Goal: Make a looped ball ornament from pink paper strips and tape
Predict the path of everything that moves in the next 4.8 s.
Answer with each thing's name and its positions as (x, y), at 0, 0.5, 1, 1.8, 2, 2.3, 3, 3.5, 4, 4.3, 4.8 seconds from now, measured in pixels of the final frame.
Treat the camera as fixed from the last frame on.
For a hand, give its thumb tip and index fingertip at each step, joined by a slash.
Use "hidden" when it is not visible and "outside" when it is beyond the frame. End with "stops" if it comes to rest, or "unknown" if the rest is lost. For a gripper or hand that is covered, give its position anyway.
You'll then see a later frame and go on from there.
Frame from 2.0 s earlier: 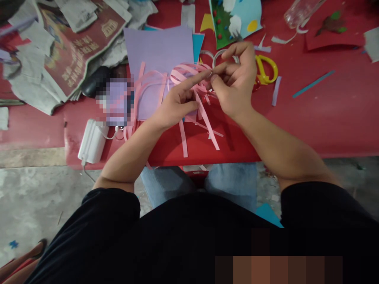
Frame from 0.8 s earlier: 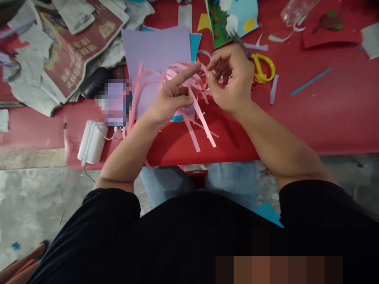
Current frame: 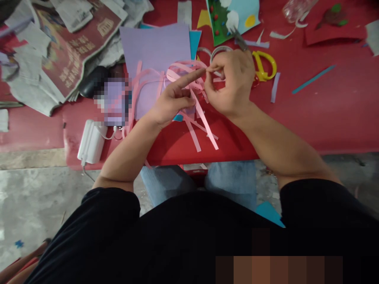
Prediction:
left hand: (196, 101)/(205, 71) (196, 98)/(204, 74) (191, 97)/(190, 65) (190, 99)/(191, 66) (191, 99)/(191, 67) (190, 100)/(192, 68) (190, 101)/(193, 73) (190, 97)/(189, 69) (187, 92)/(182, 63) (187, 93)/(182, 63) (187, 90)/(179, 63)
right hand: (202, 74)/(210, 71) (198, 85)/(208, 82) (192, 99)/(203, 77) (192, 108)/(192, 84) (187, 105)/(193, 83) (187, 105)/(193, 83) (189, 102)/(194, 82) (192, 106)/(194, 94) (194, 95)/(198, 82) (192, 98)/(195, 82) (198, 98)/(197, 84)

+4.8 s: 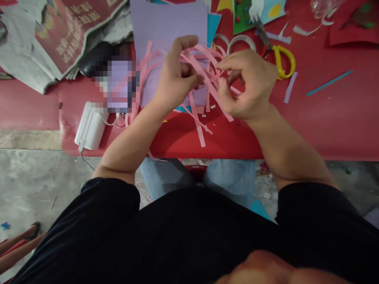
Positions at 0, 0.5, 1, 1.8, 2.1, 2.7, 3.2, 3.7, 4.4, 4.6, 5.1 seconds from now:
red and yellow handled scissors: (270, 49) (270, 49) (270, 49) (270, 49) (270, 49) (270, 49) (269, 46) (249, 62) (203, 97) (202, 98) (203, 95)
left hand: (205, 78)/(201, 45) (195, 58)/(186, 45) (209, 72)/(196, 86) (207, 65)/(207, 76) (207, 75)/(204, 81) (199, 64)/(197, 76) (196, 50)/(193, 62) (176, 29)/(175, 40) (183, 39)/(187, 50) (180, 37)/(183, 50) (185, 33)/(187, 53)
right hand: (215, 88)/(217, 72) (207, 78)/(224, 61) (201, 85)/(219, 66) (201, 88)/(216, 66) (201, 90)/(213, 70) (255, 55)/(257, 41) (264, 66)/(290, 31) unknown

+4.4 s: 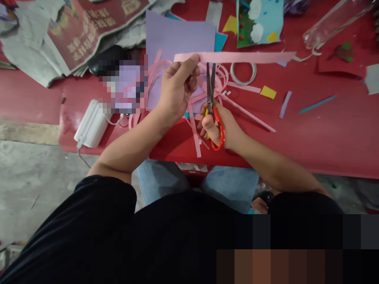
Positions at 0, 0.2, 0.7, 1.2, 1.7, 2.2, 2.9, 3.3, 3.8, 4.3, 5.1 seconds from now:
pink paper strip looped ornament: (203, 77) (203, 77) (203, 77) (204, 77) (203, 78) (203, 78) (204, 77) (204, 77) (204, 77) (206, 81) (206, 67)
red and yellow handled scissors: (211, 107) (210, 108) (212, 105) (217, 102) (214, 103) (217, 102) (218, 101) (218, 101) (217, 100) (238, 86) (263, 70)
pink paper strip offcut: hidden hidden hidden hidden hidden hidden hidden hidden (252, 80) (219, 117) (219, 117)
left hand: (195, 54)/(198, 64) (193, 52)/(195, 63) (198, 50)/(198, 66) (205, 62)/(206, 75) (202, 66)/(204, 78) (203, 70)/(206, 81) (204, 71)/(205, 81) (204, 72)/(206, 81) (204, 71)/(207, 79) (199, 65)/(200, 77) (189, 54)/(181, 78)
right hand: (200, 119)/(203, 117) (198, 121)/(202, 118) (203, 114)/(205, 119) (209, 107)/(205, 114) (205, 112)/(203, 115) (207, 109)/(203, 114) (208, 107)/(205, 115) stops

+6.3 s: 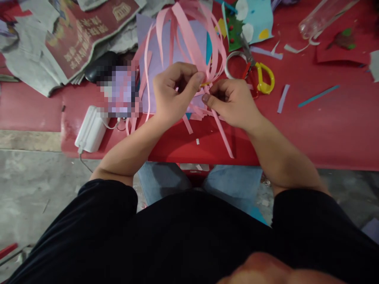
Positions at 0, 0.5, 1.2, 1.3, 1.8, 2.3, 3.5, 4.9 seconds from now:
pink paper strip looped ornament: (188, 43) (193, 38) (193, 38) (193, 37) (187, 44) (193, 32) (203, 18) (187, 39)
left hand: (201, 68)/(202, 81) (203, 73)/(197, 83) (205, 82)/(196, 89) (206, 83)/(195, 90) (207, 87)/(195, 89) (208, 84)/(198, 72) (201, 87)/(204, 70) (196, 85)/(200, 82)
right hand: (197, 97)/(209, 101) (199, 94)/(212, 100) (199, 96)/(211, 100) (199, 96)/(211, 100) (199, 96)/(211, 100) (210, 79)/(215, 94) (224, 67)/(215, 91) (209, 82)/(211, 104)

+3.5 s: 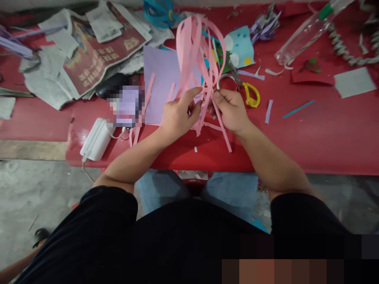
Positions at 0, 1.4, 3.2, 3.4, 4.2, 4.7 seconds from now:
pink paper strip looped ornament: (198, 55) (187, 69) (208, 82) stops
left hand: (198, 103)/(200, 90) (193, 102)/(197, 99) (195, 95)/(193, 101) (194, 95)/(194, 101) (201, 102)/(199, 97) (205, 107)/(207, 95)
right hand: (215, 89)/(210, 106) (204, 100)/(207, 117) (233, 80)/(228, 90) (236, 87)/(235, 88) unknown

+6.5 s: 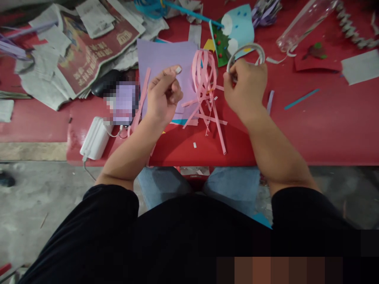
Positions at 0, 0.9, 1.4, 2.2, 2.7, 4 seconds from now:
white tape roll: (246, 62) (235, 82) stops
left hand: (175, 68)/(179, 72) (202, 102)/(212, 91) (203, 106)/(213, 90) (204, 106)/(213, 87) (190, 87)/(197, 65) (200, 93)/(194, 68)
right hand: (221, 75)/(227, 79) (211, 101)/(221, 101) (212, 98)/(221, 100) (216, 95)/(219, 98) (240, 81)/(250, 83) (201, 101)/(212, 88)

